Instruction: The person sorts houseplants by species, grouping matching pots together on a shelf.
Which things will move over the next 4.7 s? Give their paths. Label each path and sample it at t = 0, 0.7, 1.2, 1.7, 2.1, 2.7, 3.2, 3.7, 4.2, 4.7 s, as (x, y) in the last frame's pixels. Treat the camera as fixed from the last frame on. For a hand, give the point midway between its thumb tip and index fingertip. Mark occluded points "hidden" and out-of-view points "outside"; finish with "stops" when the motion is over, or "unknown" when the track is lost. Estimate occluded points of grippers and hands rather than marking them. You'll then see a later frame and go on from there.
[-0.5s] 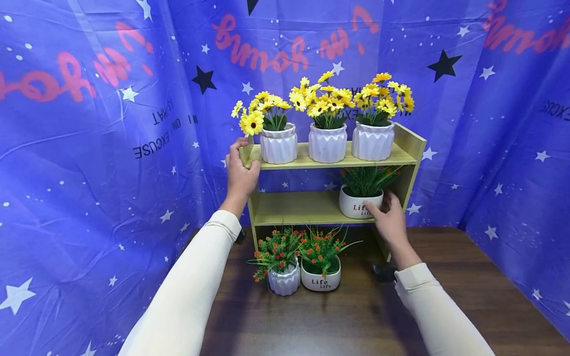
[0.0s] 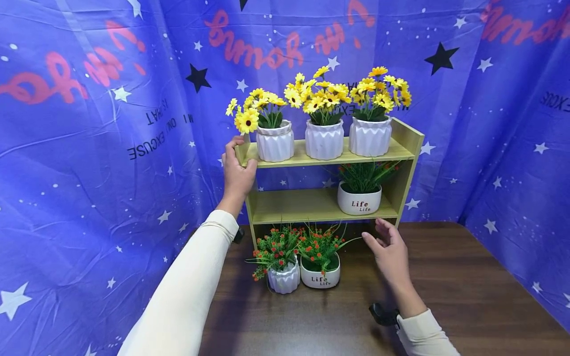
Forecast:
white oval Life pot with orange flowers: (320, 269) (320, 269) (320, 269) (319, 268) (319, 268) (323, 265) (327, 258) (330, 249) (324, 226) (312, 209)
right hand: (372, 227) (344, 259) (335, 262) (332, 263) (328, 265) (332, 261) (338, 254) (343, 246) (337, 223) (323, 204)

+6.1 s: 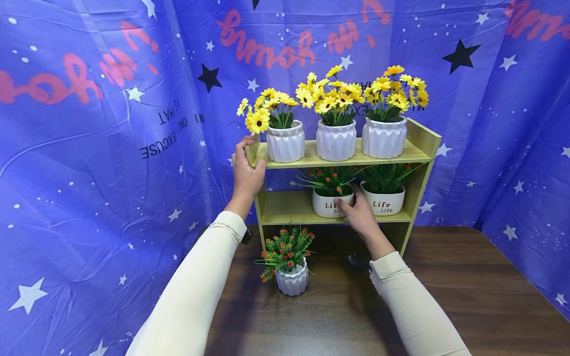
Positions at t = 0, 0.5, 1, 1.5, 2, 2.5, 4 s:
right hand: (344, 190) (347, 199) (330, 239) (313, 259) (298, 269) stops

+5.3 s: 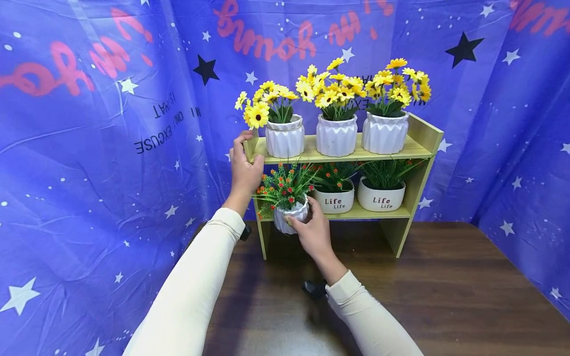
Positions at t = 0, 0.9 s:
white ribbed pot with orange flowers: (290, 210) (287, 198)
right hand: (296, 208) (290, 193)

